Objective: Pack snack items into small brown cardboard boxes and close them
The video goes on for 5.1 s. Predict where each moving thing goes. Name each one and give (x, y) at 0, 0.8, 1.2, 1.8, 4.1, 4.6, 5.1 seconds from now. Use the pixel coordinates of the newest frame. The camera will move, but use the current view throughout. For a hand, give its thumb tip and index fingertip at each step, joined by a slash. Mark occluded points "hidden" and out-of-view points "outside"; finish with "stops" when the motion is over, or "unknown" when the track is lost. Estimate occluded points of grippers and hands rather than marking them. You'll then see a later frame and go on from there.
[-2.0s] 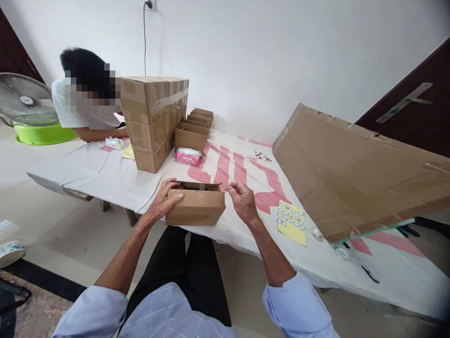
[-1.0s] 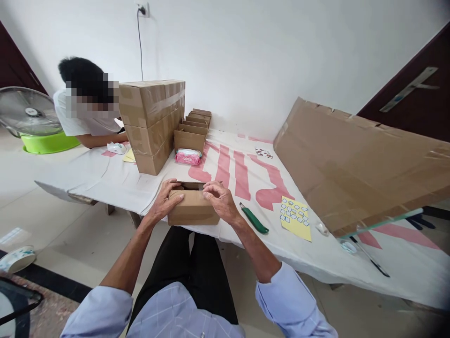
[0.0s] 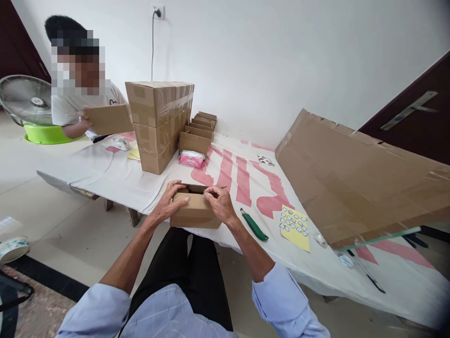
wad of clear tape: (320, 239) (320, 239) (320, 239) (320, 239) (327, 243) (324, 243) (336, 254)
left hand: (188, 198)/(187, 189) (190, 198)/(187, 198) stops
right hand: (206, 193)/(204, 196) (208, 197)/(206, 199) (207, 195)/(206, 196) (206, 196)/(206, 192) (323, 243)/(322, 242) (318, 243)/(319, 242) (328, 249)/(333, 252)

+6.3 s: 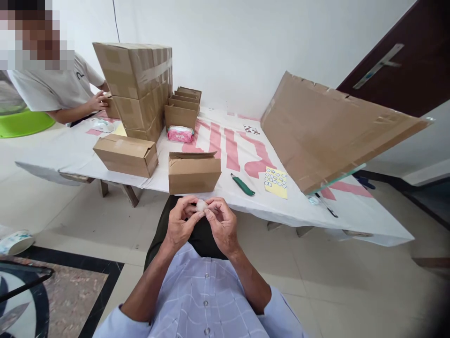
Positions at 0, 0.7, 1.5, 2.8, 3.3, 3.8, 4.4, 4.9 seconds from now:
wad of clear tape: (201, 206) (199, 211) (201, 217) (202, 214) (196, 213) (254, 211) hidden hidden
left hand: (203, 212)/(197, 199) (204, 213)/(205, 207) (206, 219)/(205, 212) (207, 218)/(204, 207) (201, 210)/(205, 210) (213, 226)/(217, 209) (190, 203)/(190, 195) (168, 163)/(168, 162)
right hand: (206, 208)/(207, 213) (206, 208)/(204, 213) (204, 207)/(209, 211) (210, 206)/(201, 214) (202, 207)/(195, 217) (250, 206)/(247, 205) (295, 184)/(292, 185) (285, 175)/(283, 173)

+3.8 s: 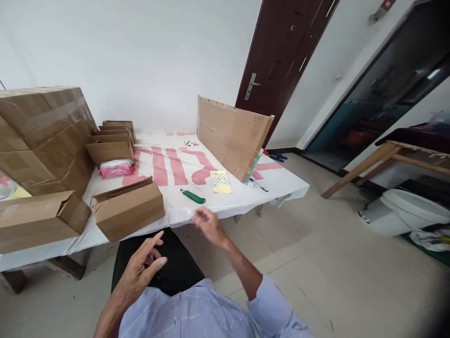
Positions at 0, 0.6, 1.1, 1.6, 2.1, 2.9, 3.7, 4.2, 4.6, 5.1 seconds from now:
small brown cardboard box: (129, 208) (129, 208) (129, 208) (130, 203) (130, 202) (125, 201) (133, 196) (167, 180) (165, 173) (165, 173)
wad of clear tape: (196, 218) hidden hidden (228, 178) stops
green and white carton: hidden hidden hidden hidden hidden (139, 209) (130, 186) (157, 159) (150, 194) (108, 181)
left hand: (162, 254)/(163, 233) (130, 241)/(130, 232) (90, 207)/(93, 205) (113, 207)/(110, 194) (118, 209)/(109, 192) (98, 215)/(89, 198) (123, 219)/(108, 190) (157, 194)/(148, 168) (141, 204)/(135, 178) (106, 191)/(93, 176)
right hand: (193, 214)/(194, 214) (230, 177)/(229, 179) (219, 174)/(218, 172) (155, 197)/(154, 200) (143, 205)/(146, 204) (151, 212)/(144, 208) (137, 191)/(131, 187) (154, 163)/(155, 159) (143, 196)/(141, 189) (120, 179)/(120, 169)

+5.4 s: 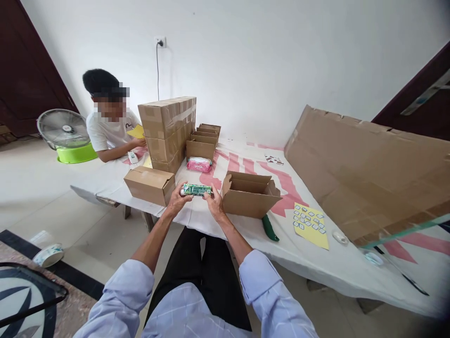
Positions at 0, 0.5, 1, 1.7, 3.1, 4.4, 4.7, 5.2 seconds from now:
small brown cardboard box: (249, 194) (249, 194) (249, 194) (249, 194) (249, 194) (240, 192) (236, 193) (231, 192)
green and white carton: (197, 190) (196, 189) (199, 177) (198, 181) (205, 215) stops
left hand: (194, 197)/(188, 182) (194, 196)/(188, 182) (196, 184)/(188, 165) (195, 185)/(190, 170) (200, 220)/(196, 205) (192, 226)/(201, 212) (193, 228)/(201, 212) (202, 223)/(202, 204)
right hand: (203, 191)/(207, 181) (202, 193)/(206, 183) (207, 182)/(213, 166) (206, 187)/(212, 171) (210, 219)/(208, 212) (254, 202)/(256, 196) (252, 207)/(257, 200) (249, 200)/(254, 192)

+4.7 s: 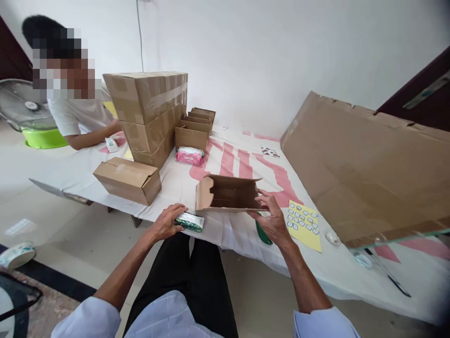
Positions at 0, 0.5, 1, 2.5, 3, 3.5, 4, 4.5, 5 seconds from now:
small brown cardboard box: (229, 195) (225, 192) (206, 187) (186, 157) (186, 152) stops
green and white carton: (190, 222) (190, 219) (190, 215) (190, 215) (195, 214) (192, 216) (190, 202) (189, 167) (187, 167)
left hand: (180, 229)/(189, 211) (190, 224)/(191, 202) (186, 200)/(181, 192) (192, 169)/(184, 172) (191, 163)/(183, 165) (199, 174)/(192, 172) (181, 206)/(189, 200) (186, 172)/(190, 164) (189, 181)/(192, 172)
right hand: (247, 209)/(253, 201) (244, 201)/(250, 191) (187, 204)/(176, 191) (198, 189)/(199, 180) (192, 231)/(192, 215) (192, 231)/(193, 217) (197, 219)/(201, 206) (199, 218)/(200, 211) (202, 215)/(201, 211)

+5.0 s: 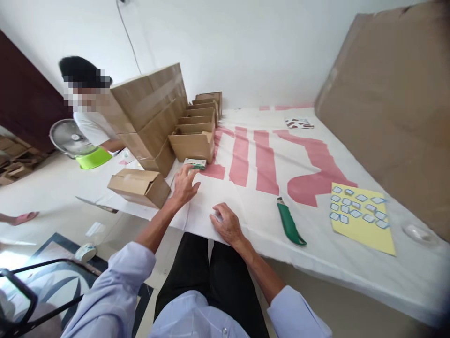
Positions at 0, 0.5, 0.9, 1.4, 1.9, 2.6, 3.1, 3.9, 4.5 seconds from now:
small brown cardboard box: (139, 187) (142, 189) (196, 207) (201, 210) stops
green utility knife: (290, 223) (290, 223) (290, 223) (282, 216) (207, 201) (267, 191) (248, 219) (256, 241) (256, 241)
left hand: (194, 181)/(195, 170) (125, 180)/(124, 180) (169, 212)/(168, 197) (178, 213)/(176, 204) (178, 214)/(179, 202) (179, 216)/(179, 197) stops
right hand: (212, 215)/(210, 211) (202, 209)/(203, 200) (217, 205)/(219, 188) (284, 224)/(292, 223) (221, 198)/(216, 197) (272, 190)/(271, 194) (249, 208)/(247, 205) (195, 223)/(191, 230) (231, 198)/(232, 200)

